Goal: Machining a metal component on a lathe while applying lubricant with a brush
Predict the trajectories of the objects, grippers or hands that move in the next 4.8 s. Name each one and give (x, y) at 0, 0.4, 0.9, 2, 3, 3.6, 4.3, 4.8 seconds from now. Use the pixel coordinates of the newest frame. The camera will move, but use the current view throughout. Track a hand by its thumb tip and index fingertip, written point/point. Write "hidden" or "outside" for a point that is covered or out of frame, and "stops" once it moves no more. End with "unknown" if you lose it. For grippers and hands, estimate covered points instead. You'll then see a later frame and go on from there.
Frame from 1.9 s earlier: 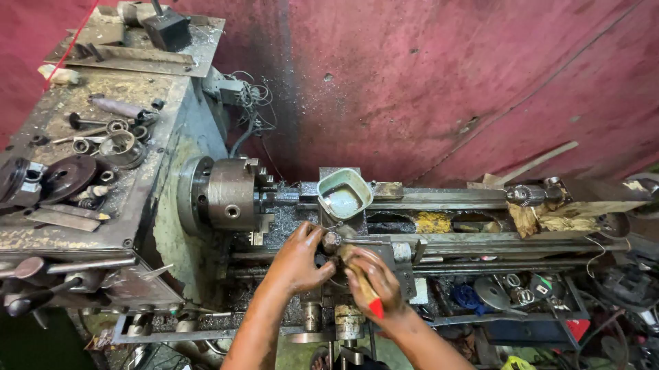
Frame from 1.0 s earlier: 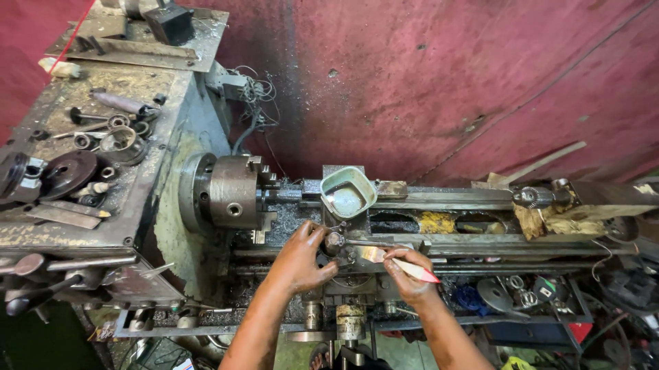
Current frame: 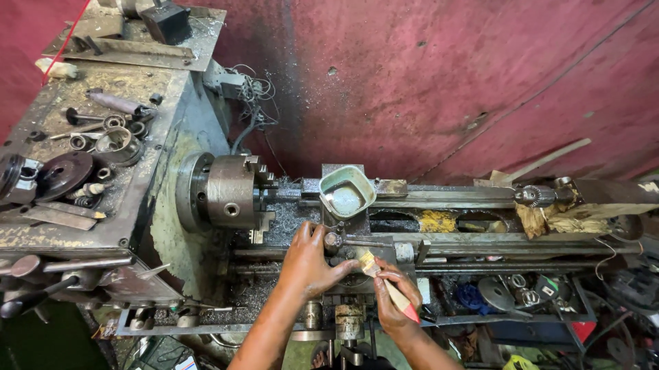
wooden paintbrush with red-tipped handle: (389, 287) (383, 297) (348, 319) (350, 235) (336, 191) (378, 208) (394, 288) (376, 305)
left hand: (360, 264)/(323, 226) (346, 247)/(324, 224) (333, 236)/(328, 224) (279, 208)/(316, 211) (277, 207)/(303, 210) (296, 212)/(323, 223) (302, 210)/(326, 226) (299, 209)/(320, 226)
right hand: (378, 278)/(377, 275) (378, 293)/(378, 288) (333, 314)/(334, 307) (335, 233)/(336, 231) (325, 186)/(329, 193) (373, 197)/(376, 205) (388, 279)/(384, 278) (369, 301)/(367, 295)

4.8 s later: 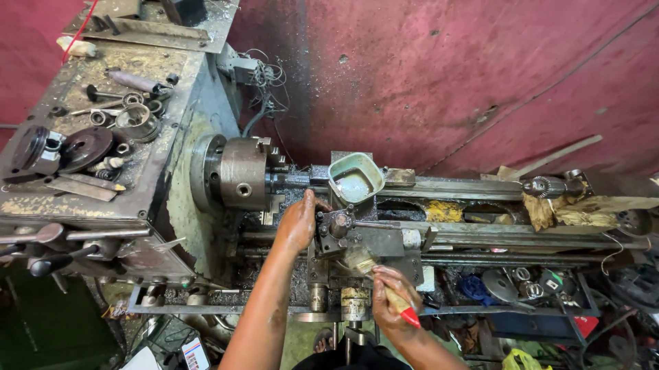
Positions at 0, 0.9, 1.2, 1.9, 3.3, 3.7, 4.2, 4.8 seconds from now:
wooden paintbrush with red-tipped handle: (384, 287) (309, 256) (306, 231) (342, 185) (390, 239) (408, 260) (416, 246) (423, 262)
left hand: (311, 191)/(330, 210) (285, 189)/(322, 205) (281, 193)/(318, 201) (302, 202)/(330, 210) (380, 215)/(369, 215) (382, 211)/(365, 203) (418, 223)/(393, 230) (410, 224)/(395, 229)
right hand: (377, 283)/(376, 278) (311, 276)/(314, 266) (300, 237)/(303, 231) (331, 190)/(354, 189) (375, 240)/(372, 237) (401, 258)/(395, 253) (399, 241)/(398, 240) (415, 261)/(412, 261)

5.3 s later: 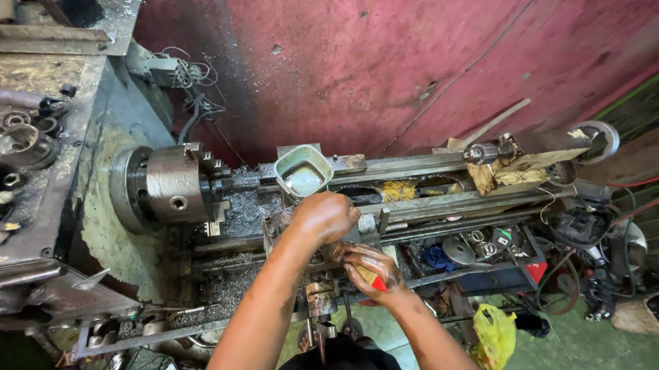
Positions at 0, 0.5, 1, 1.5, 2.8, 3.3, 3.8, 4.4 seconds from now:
wooden paintbrush with red-tipped handle: (360, 269) (367, 241) (361, 237) (365, 290) (307, 309) (340, 289) (378, 279) (391, 265)
left hand: (358, 211)/(338, 223) (365, 273)/(370, 255) (341, 256)/(336, 232) (372, 228)/(357, 238) (357, 224)/(346, 212) (370, 227)/(348, 222) (366, 235)/(350, 250) (368, 231)/(349, 249)
right hand: (348, 268)/(345, 257) (359, 246)/(357, 235) (353, 241)/(352, 233) (354, 276)/(360, 270) (296, 292)/(293, 283) (322, 278)/(321, 273) (365, 271)/(367, 260) (381, 262)/(379, 251)

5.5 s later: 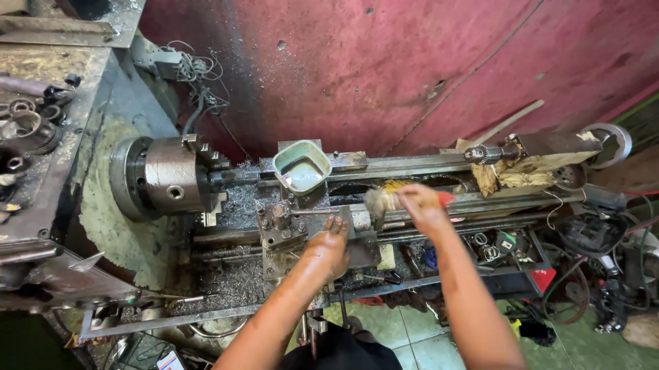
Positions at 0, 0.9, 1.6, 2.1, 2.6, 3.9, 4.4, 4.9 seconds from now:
wooden paintbrush with red-tipped handle: (408, 199) (356, 183) (334, 172) (301, 172) (281, 175) (322, 183) (365, 182) (398, 191)
left hand: (345, 260)/(341, 230) (346, 255)/(343, 231) (348, 252)/(344, 228) (348, 252)/(346, 224) (350, 252)/(347, 225) (345, 255)/(343, 227) (328, 218)/(349, 218) (316, 216)/(376, 234)
right hand: (396, 202)/(396, 197) (347, 190)/(355, 196) (322, 173)/(336, 174) (292, 181)/(307, 179) (274, 182)/(292, 187) (314, 185)/(313, 188) (356, 179)/(357, 183) (389, 188)/(385, 188)

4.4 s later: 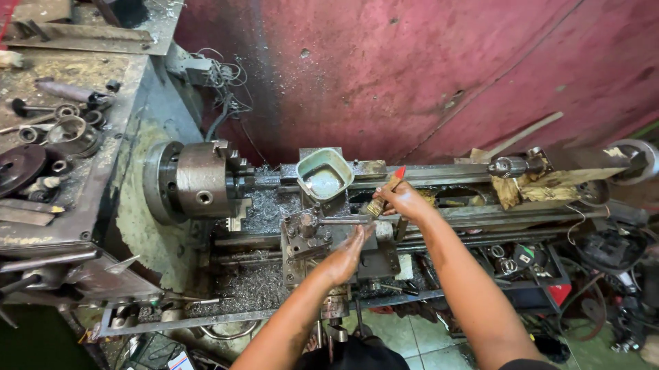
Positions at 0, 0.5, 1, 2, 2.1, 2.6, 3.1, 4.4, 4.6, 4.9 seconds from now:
wooden paintbrush with red-tipped handle: (385, 192) (419, 203) (407, 240) (406, 251) (400, 257) (374, 262) (372, 262) (378, 249) (386, 255) (383, 252)
left hand: (354, 230)/(373, 230) (342, 227)/(401, 247) (338, 216)/(349, 193) (328, 169)/(326, 162) (329, 175)/(327, 170) (325, 237)/(321, 206) (311, 262)/(295, 208) (329, 243)/(311, 212) (329, 247)/(316, 235) (327, 243)/(321, 240)
right hand: (376, 190)/(376, 193) (411, 200)/(406, 200) (399, 238)/(395, 233) (398, 250)/(393, 245) (393, 256)/(388, 251) (361, 266)/(358, 262) (358, 259)/(357, 256) (366, 247)/(365, 246) stops

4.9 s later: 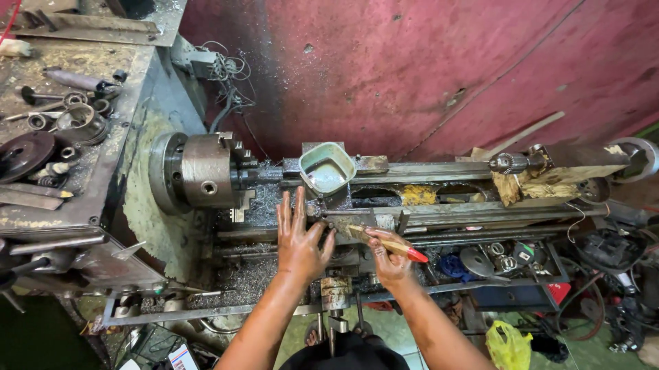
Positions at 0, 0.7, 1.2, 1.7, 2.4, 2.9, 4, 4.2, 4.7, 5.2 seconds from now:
wooden paintbrush with red-tipped handle: (385, 243) (385, 237) (383, 241) (382, 239) (378, 248) (382, 240) (382, 258) (381, 260) (376, 262) (377, 256)
right hand: (370, 238)/(369, 237) (373, 231)/(369, 230) (368, 237)/(368, 237) (369, 236)/(365, 234) (366, 246)/(362, 244) (367, 240)/(366, 237) (367, 253)/(363, 249) (363, 254)/(358, 249) (362, 254)/(354, 251) (360, 250)/(352, 246)

